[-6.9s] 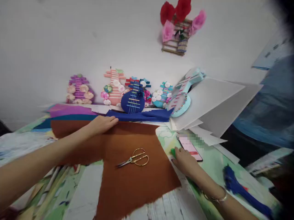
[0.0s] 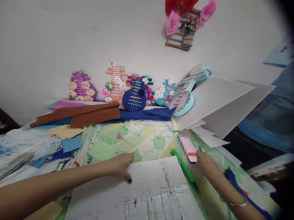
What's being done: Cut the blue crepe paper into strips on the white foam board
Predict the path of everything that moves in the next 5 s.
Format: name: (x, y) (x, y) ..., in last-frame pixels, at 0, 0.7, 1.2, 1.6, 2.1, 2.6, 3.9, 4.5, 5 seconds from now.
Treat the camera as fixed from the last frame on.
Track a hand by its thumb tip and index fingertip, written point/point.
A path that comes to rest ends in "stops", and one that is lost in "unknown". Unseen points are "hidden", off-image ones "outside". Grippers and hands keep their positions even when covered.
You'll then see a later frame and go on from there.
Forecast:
green utility knife: (185, 167) (185, 159) (165, 163) (165, 163) (164, 163) (164, 162) (167, 157) (172, 154) (181, 157)
scored white foam board: (136, 191) (131, 163) stops
large blue crepe paper sheet: (145, 115) (145, 115) (145, 115) (145, 115) (145, 115) (145, 114) (119, 133) (106, 135) (106, 135)
long folded blue crepe paper piece: hidden hidden hidden hidden hidden hidden hidden (139, 123) (141, 146)
small pink piece with white string: (119, 136) (119, 136) (119, 135) (114, 131) (107, 126) (101, 120) hidden hidden hidden
left hand: (129, 182)/(130, 164) (132, 141)/(132, 137) (116, 137)/(118, 135) (119, 140)/(120, 142) (112, 127)/(113, 128) (124, 120)/(127, 117) (108, 141)/(108, 137) (135, 120)/(134, 120) (128, 155)/(130, 153)
right hand: (202, 159)/(198, 160) (183, 157)/(184, 159) (162, 159)/(162, 159) (162, 160)/(163, 160) (162, 161)/(162, 160) (161, 161)/(161, 159) (167, 160)/(166, 159) (172, 158)/(171, 156) (178, 157)/(179, 156)

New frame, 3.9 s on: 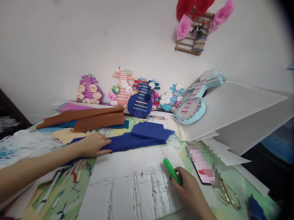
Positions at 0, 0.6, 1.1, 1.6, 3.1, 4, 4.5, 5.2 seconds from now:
green utility knife: (175, 175) (181, 172) (192, 177) (186, 179) (188, 197) stops
large blue crepe paper sheet: (122, 142) (107, 144) (107, 144) (107, 144) (107, 144) (107, 144) (109, 143) (126, 130)
long folded blue crepe paper piece: hidden (145, 130) (145, 163) hidden (91, 122) stops
small blue crepe paper piece: (149, 130) (149, 130) (149, 130) (149, 130) (153, 126) (159, 166) (156, 171) (155, 172)
left hand: (110, 149)/(110, 145) (140, 127)/(138, 126) (130, 170)/(133, 167) unknown
right hand: (174, 178)/(173, 176) (181, 176)/(180, 173) (188, 176)/(189, 174) (184, 181)/(182, 176) (160, 129)/(161, 130) (173, 159)/(175, 147) (164, 164)/(166, 152) (161, 168)/(166, 152)

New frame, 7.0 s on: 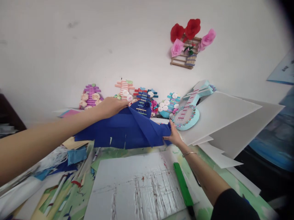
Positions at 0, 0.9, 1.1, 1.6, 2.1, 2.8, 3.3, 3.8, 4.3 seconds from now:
green utility knife: (184, 186) (184, 186) (184, 186) (184, 186) (184, 186) (180, 179) (178, 175) (201, 198) (215, 212)
large blue crepe paper sheet: (123, 130) (83, 170) (97, 170) (120, 165) (117, 158) (120, 159) (119, 161) (118, 169) (119, 167)
left hand: (126, 106)/(125, 106) (118, 118)/(123, 111) (111, 122)/(118, 118) (122, 137)/(120, 138) (125, 140)/(125, 139) (126, 141)/(126, 141) (126, 141)/(125, 141) (140, 161)/(142, 153) (147, 157)/(150, 154)
right hand: (165, 136)/(170, 120) (185, 135)/(176, 130) (190, 125)/(181, 122) (166, 131)/(162, 129) (165, 135)/(162, 131) (158, 160)/(159, 163) (176, 184)/(175, 175) (213, 214)/(203, 190) (223, 217)/(220, 197)

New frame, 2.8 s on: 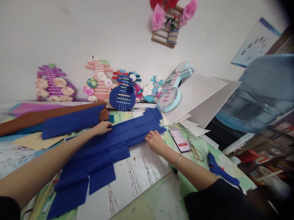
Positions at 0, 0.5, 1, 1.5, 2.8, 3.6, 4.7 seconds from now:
green utility knife: (168, 152) (165, 148) (183, 161) (193, 167) (199, 173) stops
large blue crepe paper sheet: (108, 147) (107, 149) (107, 155) (108, 152) (114, 152) (114, 152) (117, 153)
left hand: (112, 129)/(112, 130) (112, 129)/(111, 129) (129, 145)/(131, 137) (136, 140)/(139, 137) (115, 130)/(113, 130) stops
right hand: (147, 141)/(148, 143) (164, 155)/(163, 149) (191, 169)/(184, 154) (197, 168)/(196, 156) (127, 168)/(126, 167) (108, 185)/(109, 180) (94, 185)/(93, 184)

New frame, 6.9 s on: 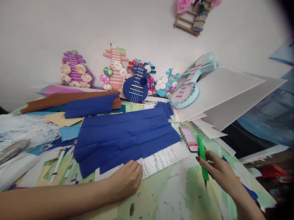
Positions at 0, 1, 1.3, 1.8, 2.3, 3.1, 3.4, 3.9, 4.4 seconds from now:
green utility knife: (203, 159) (161, 153) (160, 156) (160, 157) (161, 157) (160, 151) (159, 150) (158, 148) (140, 132)
scored white foam board: (146, 164) (132, 177) stops
small pale yellow card: hidden (106, 212) (106, 212) (110, 209) (111, 210) (144, 153) (145, 149) (144, 147) (113, 121)
pale yellow paper sheet: hidden hidden (37, 206) (37, 206) (37, 206) (37, 206) (37, 206) (43, 214) (36, 208)
left hand: (139, 180)/(137, 178) (119, 174)/(124, 166) (98, 218)/(111, 198) outside/(118, 201) outside/(117, 212) (132, 175)/(138, 160) (118, 195)/(126, 176) outside/(67, 192) (53, 175)/(46, 187)
right hand: (199, 158)/(201, 161) (164, 157)/(157, 146) (164, 159)/(158, 148) (167, 160)/(158, 153) (167, 160)/(159, 154) (149, 152)/(150, 149) (151, 150)/(151, 146) (149, 148)/(151, 143) (133, 133)/(134, 126)

